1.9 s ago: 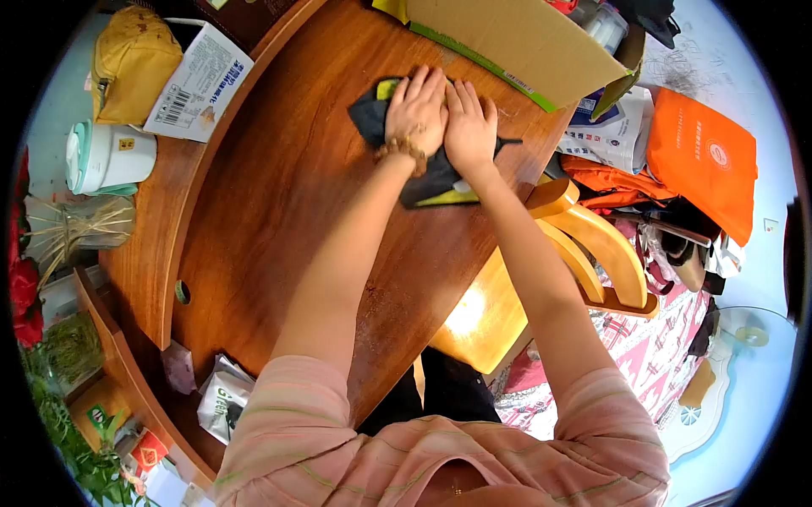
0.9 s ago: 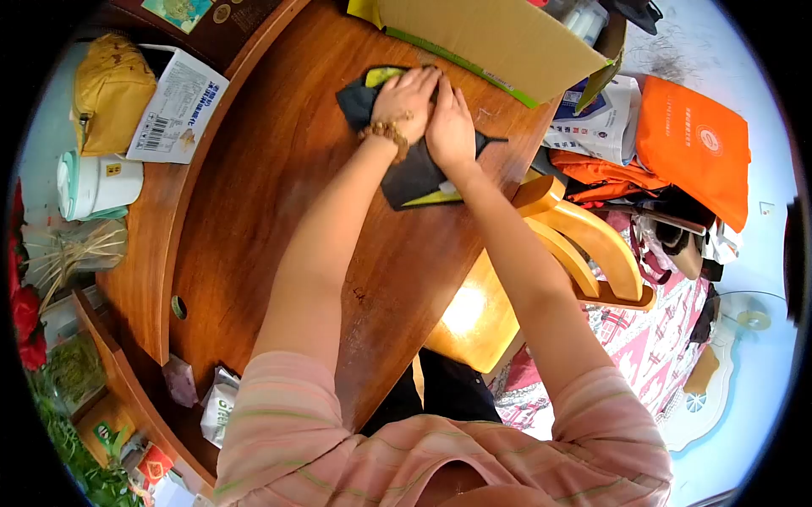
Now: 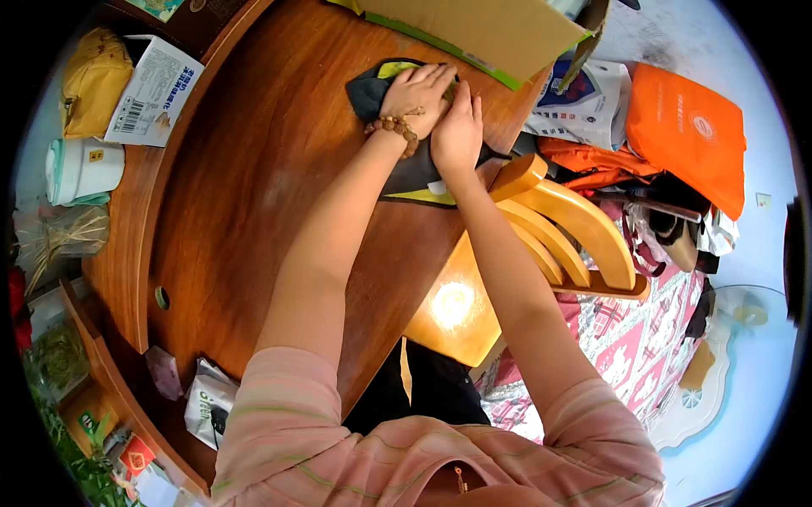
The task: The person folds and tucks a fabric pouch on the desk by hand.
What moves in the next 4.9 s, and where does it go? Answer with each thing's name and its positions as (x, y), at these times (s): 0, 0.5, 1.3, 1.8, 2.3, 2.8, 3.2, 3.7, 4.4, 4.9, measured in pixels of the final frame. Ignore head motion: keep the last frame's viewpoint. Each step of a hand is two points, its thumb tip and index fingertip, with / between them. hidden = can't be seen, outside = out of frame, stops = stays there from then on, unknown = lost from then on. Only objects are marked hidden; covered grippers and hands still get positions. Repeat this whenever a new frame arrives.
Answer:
dark gray and yellow cloth: (421, 134) (416, 189) (428, 156) (428, 153) (420, 159) (419, 180) (430, 138) (421, 182) (411, 200) (429, 177)
left hand: (444, 98)/(452, 66) (451, 150)/(458, 114) (460, 117)/(470, 87) (462, 111)/(471, 82) (456, 116)/(462, 86) (451, 145)/(456, 111) (461, 95)/(466, 68) (455, 140)/(463, 109) (448, 179)/(462, 149) (469, 149)/(484, 121)
right hand: (444, 103)/(465, 82) (443, 164)/(468, 136) (462, 128)/(477, 106) (460, 125)/(480, 101) (454, 126)/(472, 101) (446, 158)/(463, 131) (461, 110)/(481, 87) (451, 156)/(472, 129) (435, 188)/(464, 160) (454, 158)/(484, 134)

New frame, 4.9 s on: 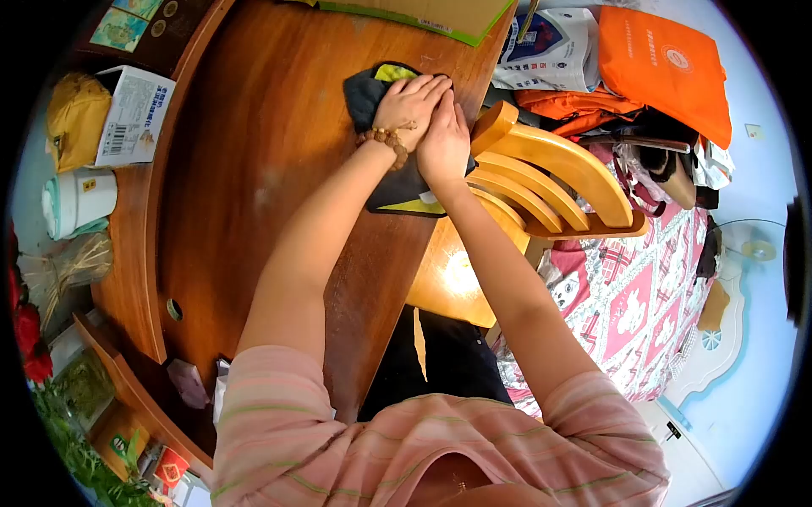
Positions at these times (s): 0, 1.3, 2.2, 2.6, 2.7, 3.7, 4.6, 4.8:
dark gray and yellow cloth: (406, 142) (399, 169) (398, 176) (400, 148) (399, 156) (393, 150) (376, 216) (380, 197)
left hand: (440, 109)/(449, 81) (436, 137)/(448, 105) (431, 143)/(437, 113) (425, 108)/(431, 78) (423, 117)/(428, 87) (412, 104)/(415, 74) (405, 177)/(403, 142) (409, 161)/(412, 127)
right hand: (426, 120)/(452, 92) (424, 153)/(443, 124) (425, 159)/(442, 132) (423, 124)/(438, 96) (422, 133)/(437, 107) (413, 121)/(425, 92) (404, 192)/(410, 161) (408, 177)/(419, 147)

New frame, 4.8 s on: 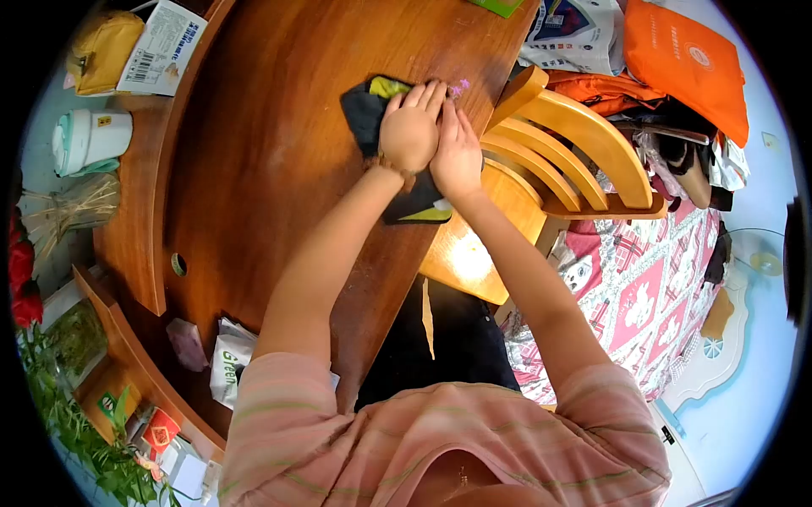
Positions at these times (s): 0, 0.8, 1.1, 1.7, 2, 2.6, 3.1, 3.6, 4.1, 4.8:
dark gray and yellow cloth: (406, 150) (407, 159) (408, 155) (409, 150) (410, 154) (410, 157) (413, 152) (411, 148) (405, 170) (399, 169)
left hand: (438, 116)/(443, 83) (441, 137)/(441, 99) (444, 129)/(442, 92) (446, 111)/(446, 75) (445, 120)/(445, 81) (410, 132)/(405, 92) (407, 125)/(390, 81) (405, 130)/(395, 91) (392, 164)/(374, 125) (384, 152)/(366, 107)
right hand: (436, 132)/(449, 102) (444, 137)/(453, 108) (445, 134)/(457, 106) (445, 120)/(454, 91) (444, 124)/(453, 98) (430, 124)/(440, 99) (437, 103)/(437, 78) (433, 95)/(439, 72) (417, 132)/(416, 107) (385, 106)/(382, 81)

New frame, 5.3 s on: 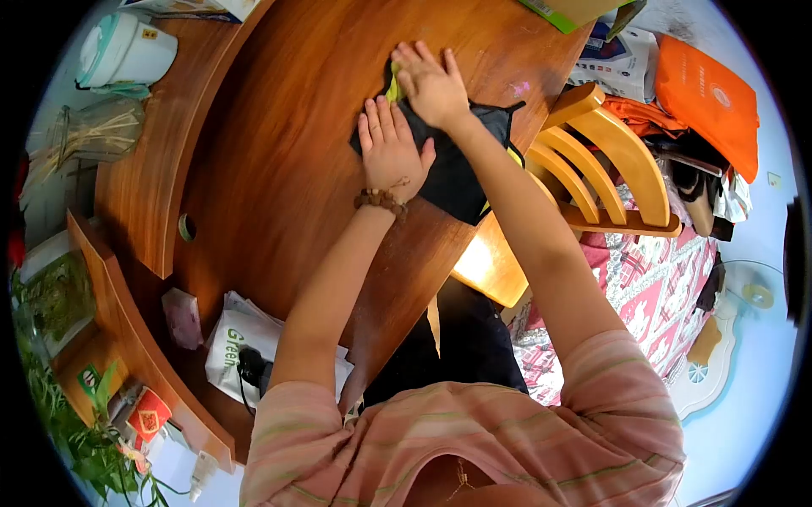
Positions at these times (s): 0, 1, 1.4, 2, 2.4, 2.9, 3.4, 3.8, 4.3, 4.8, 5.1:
dark gray and yellow cloth: (436, 147) (428, 159) (428, 158) (446, 165) (476, 160) (478, 160) (478, 157) (479, 158) (478, 154) stops
left hand: (428, 139)/(394, 105) (422, 163)/(390, 121) (423, 162)/(391, 120) (449, 153)/(444, 107) (499, 130)/(513, 98) (502, 131)/(518, 99) (509, 125)/(519, 93) (507, 127)/(514, 93) (511, 110)/(517, 78) (507, 124)/(512, 90) (513, 114)/(512, 79)
right hand: (406, 73)/(402, 48) (395, 92)/(388, 68) (387, 91)/(381, 68) (459, 118)/(458, 94) (514, 125)/(521, 101) (520, 128)/(519, 103) (519, 122)/(519, 101) (520, 118)/(519, 92) (517, 111)/(515, 82) (516, 127)/(516, 96) (514, 112)/(516, 90)

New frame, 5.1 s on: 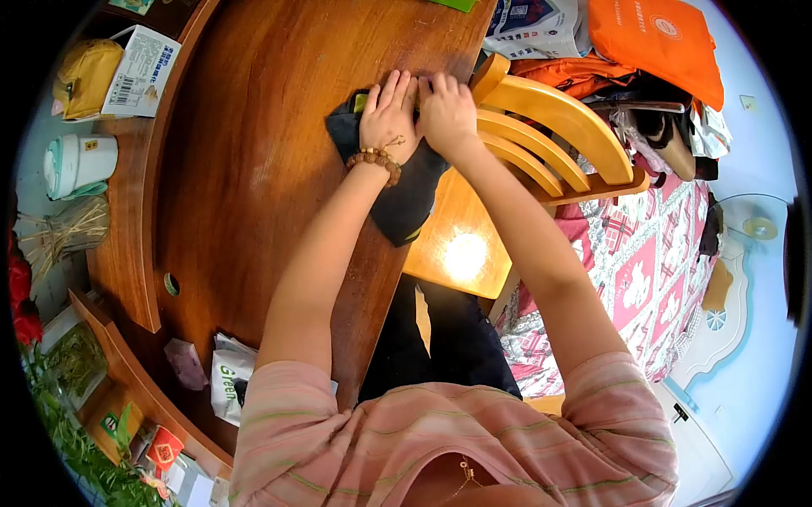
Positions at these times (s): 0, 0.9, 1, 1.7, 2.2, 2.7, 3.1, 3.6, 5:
dark gray and yellow cloth: (393, 164) (391, 164) (391, 162) (389, 165) (391, 155) (391, 156) (391, 154) (390, 145) (393, 144)
left hand: (423, 113)/(412, 78) (419, 126)/(414, 91) (419, 121)/(414, 86) (411, 129)/(406, 98) (405, 104)/(401, 78) (409, 111)/(402, 83) (415, 99)/(408, 74) (439, 101)/(431, 77) (434, 97)/(429, 69)
right hand: (425, 110)/(424, 86) (427, 124)/(425, 91) (423, 116)/(418, 82) (416, 127)/(414, 98) (418, 100)/(407, 75) (422, 106)/(410, 83) (418, 101)/(417, 76) (444, 111)/(462, 85) (437, 114)/(453, 93)

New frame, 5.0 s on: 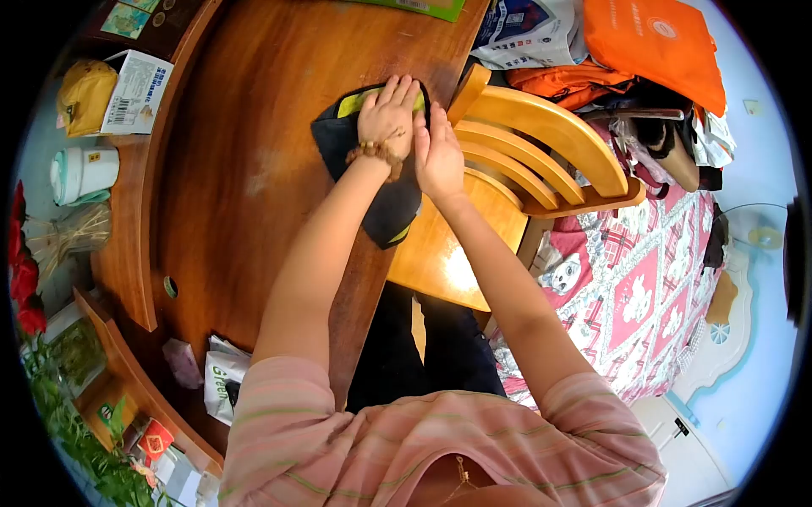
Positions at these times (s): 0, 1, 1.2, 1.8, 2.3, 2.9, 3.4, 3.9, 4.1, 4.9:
dark gray and yellow cloth: (377, 158) (374, 162) (374, 163) (372, 162) (370, 159) (370, 160) (379, 141) (420, 91) (403, 107) (421, 92)
left hand: (417, 110)/(413, 82) (418, 114)/(418, 88) (411, 126)/(411, 97) (408, 116)/(402, 82) (409, 103)/(405, 71) (399, 119)/(400, 88) (427, 98)/(431, 69) (465, 57)/(476, 34) (443, 85)/(458, 57) (458, 72)/(476, 65)
right hand: (418, 128)/(435, 106) (410, 129)/(428, 106) (415, 131)/(434, 109) (403, 133)/(423, 108) (399, 136)/(423, 110) (400, 138)/(423, 111) (412, 132)/(432, 107) (410, 159)/(427, 128) (395, 181)/(401, 147) (377, 185)/(390, 147)

